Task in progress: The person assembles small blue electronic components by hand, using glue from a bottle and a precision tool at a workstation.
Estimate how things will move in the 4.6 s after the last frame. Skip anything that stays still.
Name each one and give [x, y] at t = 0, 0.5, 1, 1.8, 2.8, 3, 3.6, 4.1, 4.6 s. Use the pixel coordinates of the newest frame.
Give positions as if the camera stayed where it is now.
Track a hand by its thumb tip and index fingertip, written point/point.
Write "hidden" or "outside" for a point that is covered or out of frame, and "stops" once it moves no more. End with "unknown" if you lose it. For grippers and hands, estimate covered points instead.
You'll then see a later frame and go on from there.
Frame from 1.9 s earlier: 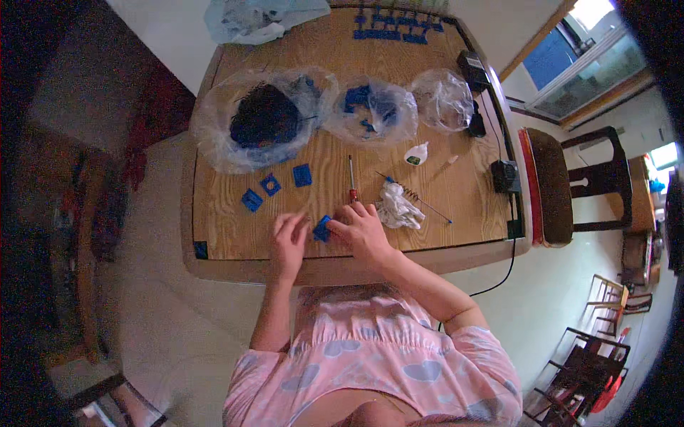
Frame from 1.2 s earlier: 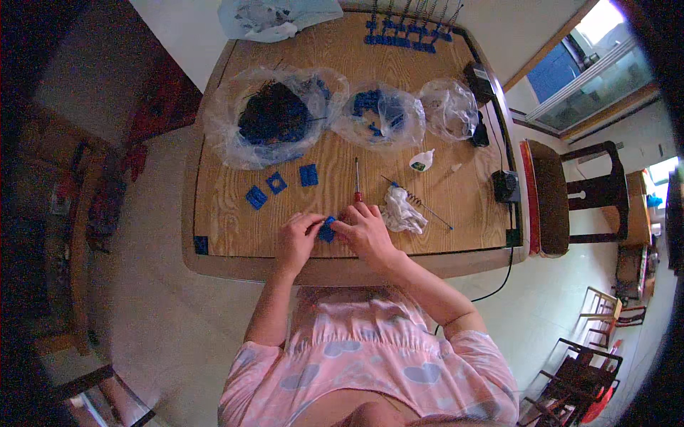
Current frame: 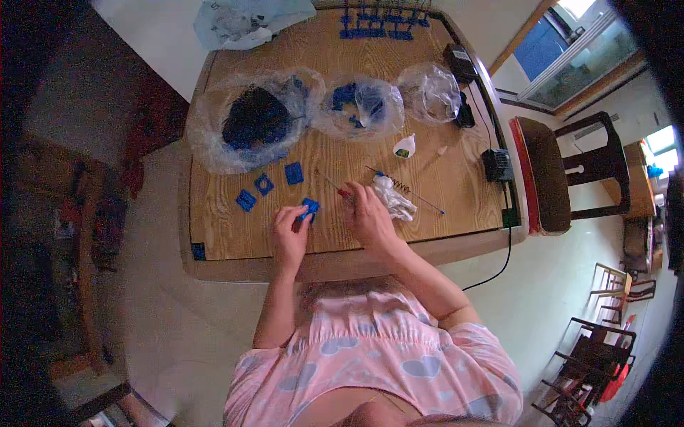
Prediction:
red-handled screwdriver: [339, 189] [344, 226] [343, 223] [341, 218] [339, 218] stops
left hand: [309, 217]/[306, 210] [303, 214]/[301, 207] [303, 214]/[301, 207] [305, 211]/[299, 200] stops
right hand: [352, 209]/[351, 187] [363, 241]/[356, 229] [359, 236]/[354, 224] [354, 235]/[355, 218] [356, 234]/[359, 220] [358, 234]/[359, 220] [347, 245]/[344, 229] [349, 240]/[349, 224] [349, 238]/[347, 224]

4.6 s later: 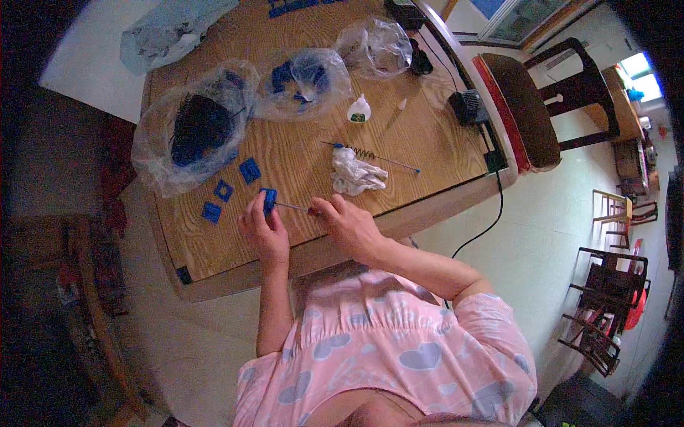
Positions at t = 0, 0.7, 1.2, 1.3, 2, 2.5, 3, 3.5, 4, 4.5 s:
right hand: [324, 222]/[319, 207] [331, 220]/[322, 205] [325, 221]/[317, 206] [326, 218]/[318, 203] [323, 220]/[318, 203] [326, 217]/[319, 198] [331, 221]/[309, 196] [327, 215]/[299, 199] [321, 222]/[293, 198] [321, 217]/[286, 202]

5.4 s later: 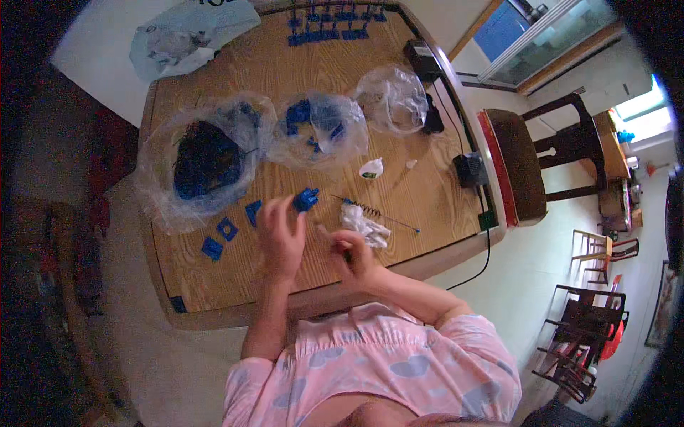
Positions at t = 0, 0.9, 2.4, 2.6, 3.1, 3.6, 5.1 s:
blue plastic block component: [306, 200] [299, 245] [301, 258] [300, 261] [298, 247] [299, 263] [296, 247]
red-handled screwdriver: [336, 244] [310, 229] [284, 247] [284, 247] [282, 243] [287, 261] [342, 249]
left hand: [294, 216]/[282, 200] [298, 258]/[292, 238] [291, 244]/[303, 245] [289, 246]/[301, 242] [275, 244]/[295, 237] [296, 265]/[299, 241] [300, 258]/[292, 238]
right hand: [328, 248]/[328, 226] [317, 240]/[318, 229] [300, 252]/[300, 242] [299, 253]/[300, 242] [301, 244]/[298, 233] [307, 262]/[299, 249] [355, 249]/[350, 238]

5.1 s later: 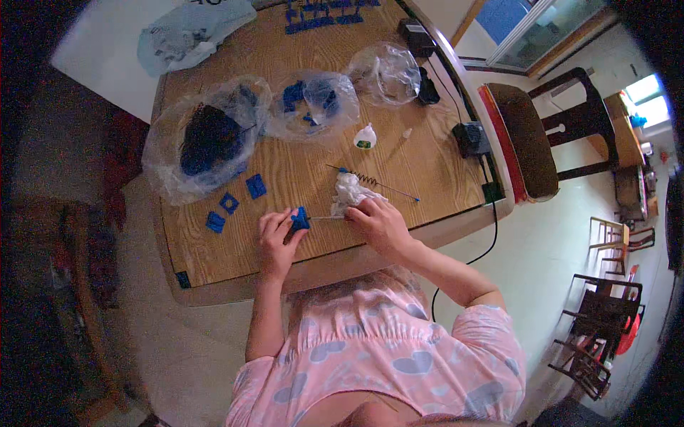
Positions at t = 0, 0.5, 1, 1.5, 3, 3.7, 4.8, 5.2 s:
blue plastic block component: [299, 221] [299, 220] [297, 221] [299, 216] [304, 201] [302, 200] [307, 205] [310, 209]
red-handled screwdriver: [339, 218] [338, 217] [336, 217] [353, 215] [429, 169] stops
metal rod with spring and blue tips: [373, 181] [373, 181] [373, 181] [373, 181] [357, 202] [360, 208] [375, 208] [380, 202]
left hand: [303, 232]/[295, 211] [301, 233]/[295, 212] [299, 233]/[294, 211] [301, 228]/[295, 209] [314, 209]/[311, 198] [315, 210]/[311, 196] [318, 215]/[318, 198] [319, 214]/[318, 201]
right hand: [357, 223]/[351, 211] [356, 223]/[348, 210] [354, 225]/[346, 213] [364, 222]/[364, 210] [366, 218]/[335, 202] [369, 221]/[338, 206] [350, 215]/[341, 200] [346, 214]/[349, 204]

